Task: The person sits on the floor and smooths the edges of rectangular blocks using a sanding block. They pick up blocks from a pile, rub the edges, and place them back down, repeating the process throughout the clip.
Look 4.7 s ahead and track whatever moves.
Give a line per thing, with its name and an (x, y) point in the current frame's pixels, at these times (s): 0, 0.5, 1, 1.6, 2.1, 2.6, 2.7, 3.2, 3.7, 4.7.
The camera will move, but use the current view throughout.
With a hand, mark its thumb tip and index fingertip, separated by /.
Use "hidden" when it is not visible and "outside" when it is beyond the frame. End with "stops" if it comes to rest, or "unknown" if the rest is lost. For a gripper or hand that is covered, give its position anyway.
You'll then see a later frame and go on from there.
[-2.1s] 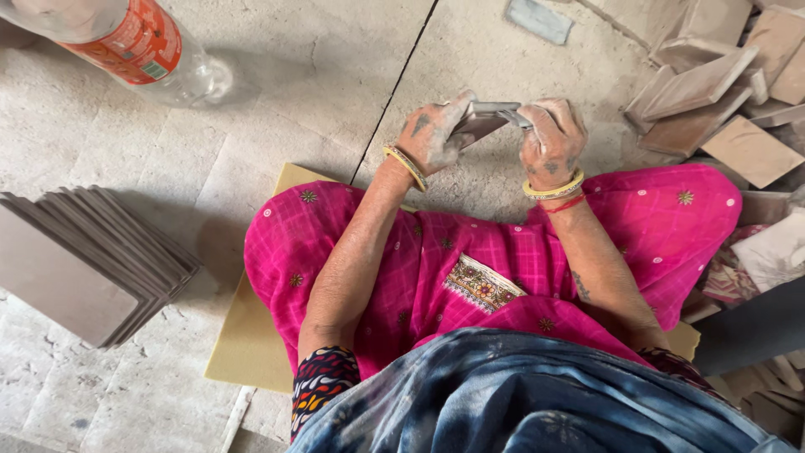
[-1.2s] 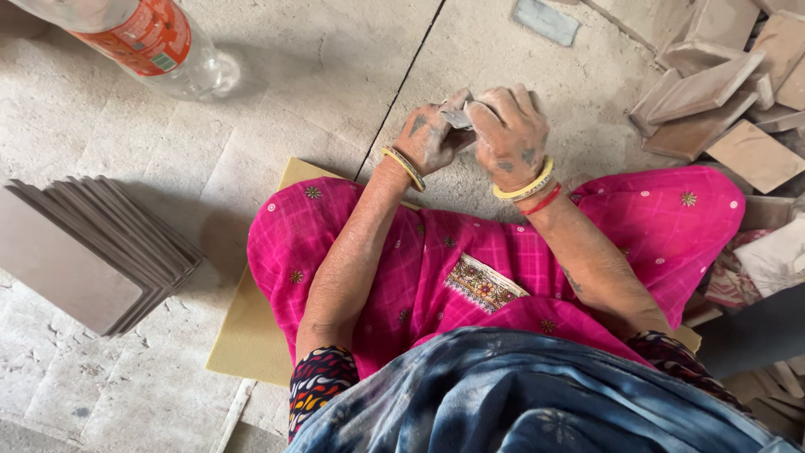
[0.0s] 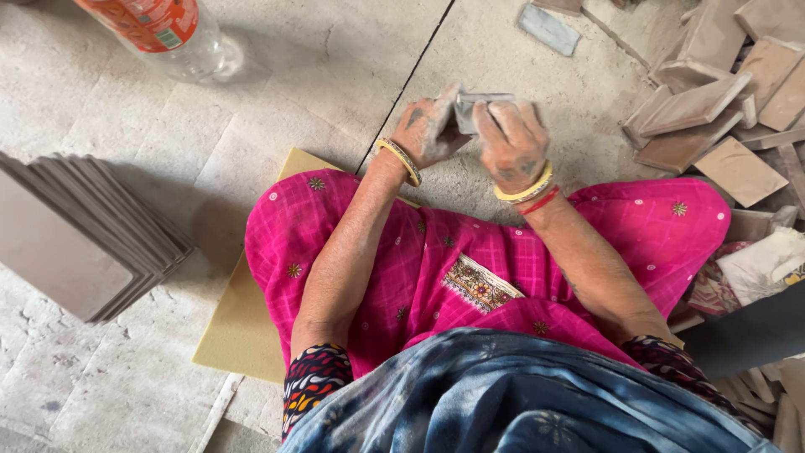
small bunch of brown rectangular tiles: (470, 116) (462, 118) (456, 119) (465, 129) (447, 122) (441, 126) (439, 125) (435, 134) (438, 133) (412, 129)
folded grey sandpaper: (469, 116) (445, 118) (538, 123) (464, 122) (533, 143) (477, 132) (475, 131) (447, 122) (485, 143) (418, 107)
left hand: (469, 132)/(467, 92) (463, 140)/(460, 108) (444, 126)/(444, 89) (468, 139)/(469, 94) (447, 116)/(440, 93) (411, 124)/(418, 90) (415, 126)/(423, 94) (422, 136)/(434, 103) (416, 130)/(417, 97) (400, 126)/(404, 103)
right hand: (487, 115)/(481, 107) (456, 116)/(459, 109) (532, 127)/(541, 122) (484, 121)/(473, 115) (522, 141)/(533, 142) (469, 137)/(478, 128) (466, 132)/(473, 123) (456, 119)/(455, 115) (478, 132)/(481, 135) (416, 103)/(427, 108)

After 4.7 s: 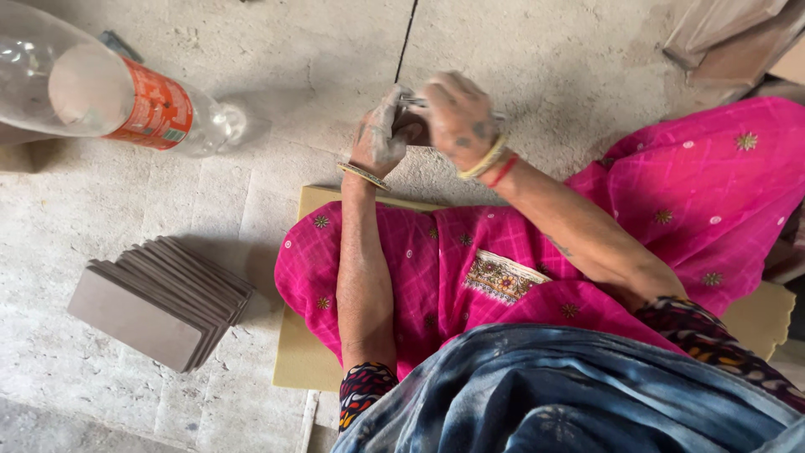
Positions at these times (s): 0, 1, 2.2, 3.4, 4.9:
small bunch of brown rectangular tiles: (421, 122) (445, 111) (441, 104) (443, 108) (429, 135)
folded grey sandpaper: (416, 102) (480, 101) (445, 88) (416, 63) (480, 126)
left hand: (410, 123)/(407, 99) (425, 113)/(406, 67) (432, 109)/(423, 68) (434, 108)/(433, 83) (391, 147)/(401, 117)
right hand: (413, 99)/(426, 100) (482, 107)/(491, 104) (452, 92)/(456, 98) (417, 67)/(428, 62) (494, 136)/(487, 124)

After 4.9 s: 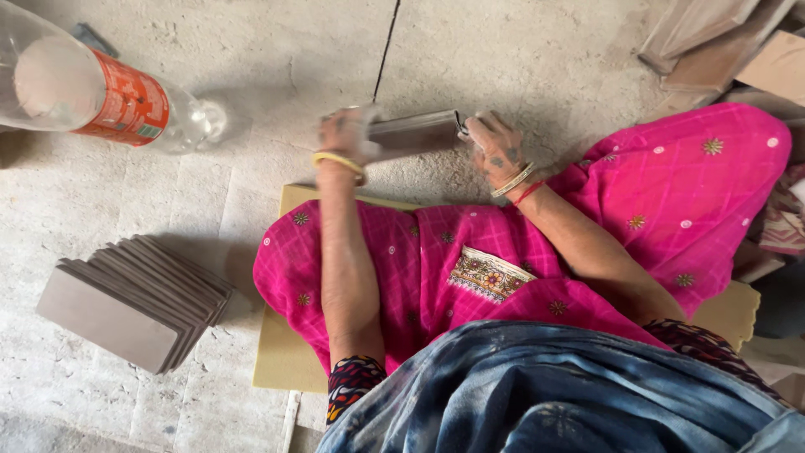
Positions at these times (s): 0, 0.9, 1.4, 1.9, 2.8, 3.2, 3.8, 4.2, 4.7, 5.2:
small bunch of brown rectangular tiles: (413, 135) (449, 92) (454, 99) (455, 91) (461, 80) (435, 88) (445, 93) (460, 78) (457, 75) (443, 84)
folded grey sandpaper: (463, 127) (495, 81) (456, 89) (464, 80) (520, 65) (524, 74) (438, 78) (481, 71) (520, 55) (522, 72)
left hand: (374, 147)/(385, 116) (442, 105)/(427, 57) (467, 105)/(459, 78) (458, 100)/(452, 75) (452, 92)/(447, 69) (432, 94)/(420, 67) (458, 97)/(442, 47) (453, 93)/(443, 48) (446, 85)/(445, 61) (436, 80)/(426, 65)
right hand: (477, 137)/(470, 125) (499, 90)/(503, 77) (475, 91)/(471, 87) (477, 77)/(482, 80) (517, 72)/(538, 67) (520, 82)/(536, 72) (468, 80)/(458, 78) (497, 72)/(491, 69) (524, 61)/(536, 54) (515, 78)/(525, 73)

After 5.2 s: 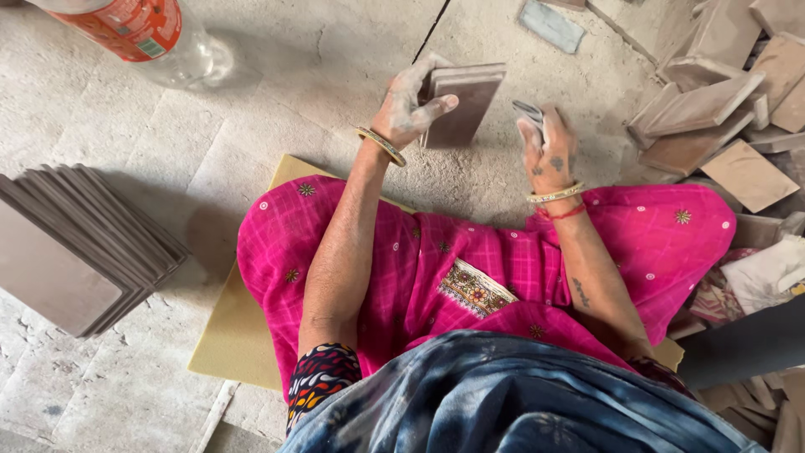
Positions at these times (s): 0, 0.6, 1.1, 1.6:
small bunch of brown rectangular tiles: (463, 103) (487, 105) (495, 112) (468, 126)
folded grey sandpaper: (530, 115) (525, 95) (516, 107) (506, 112)
left hand: (459, 97)/(452, 80) (485, 113)/(487, 84) (488, 122)/(492, 102) (472, 128)/(474, 90)
right hand: (523, 118)/(531, 116) (544, 101)/(534, 89) (532, 102)/(528, 100) (496, 122)/(488, 89)

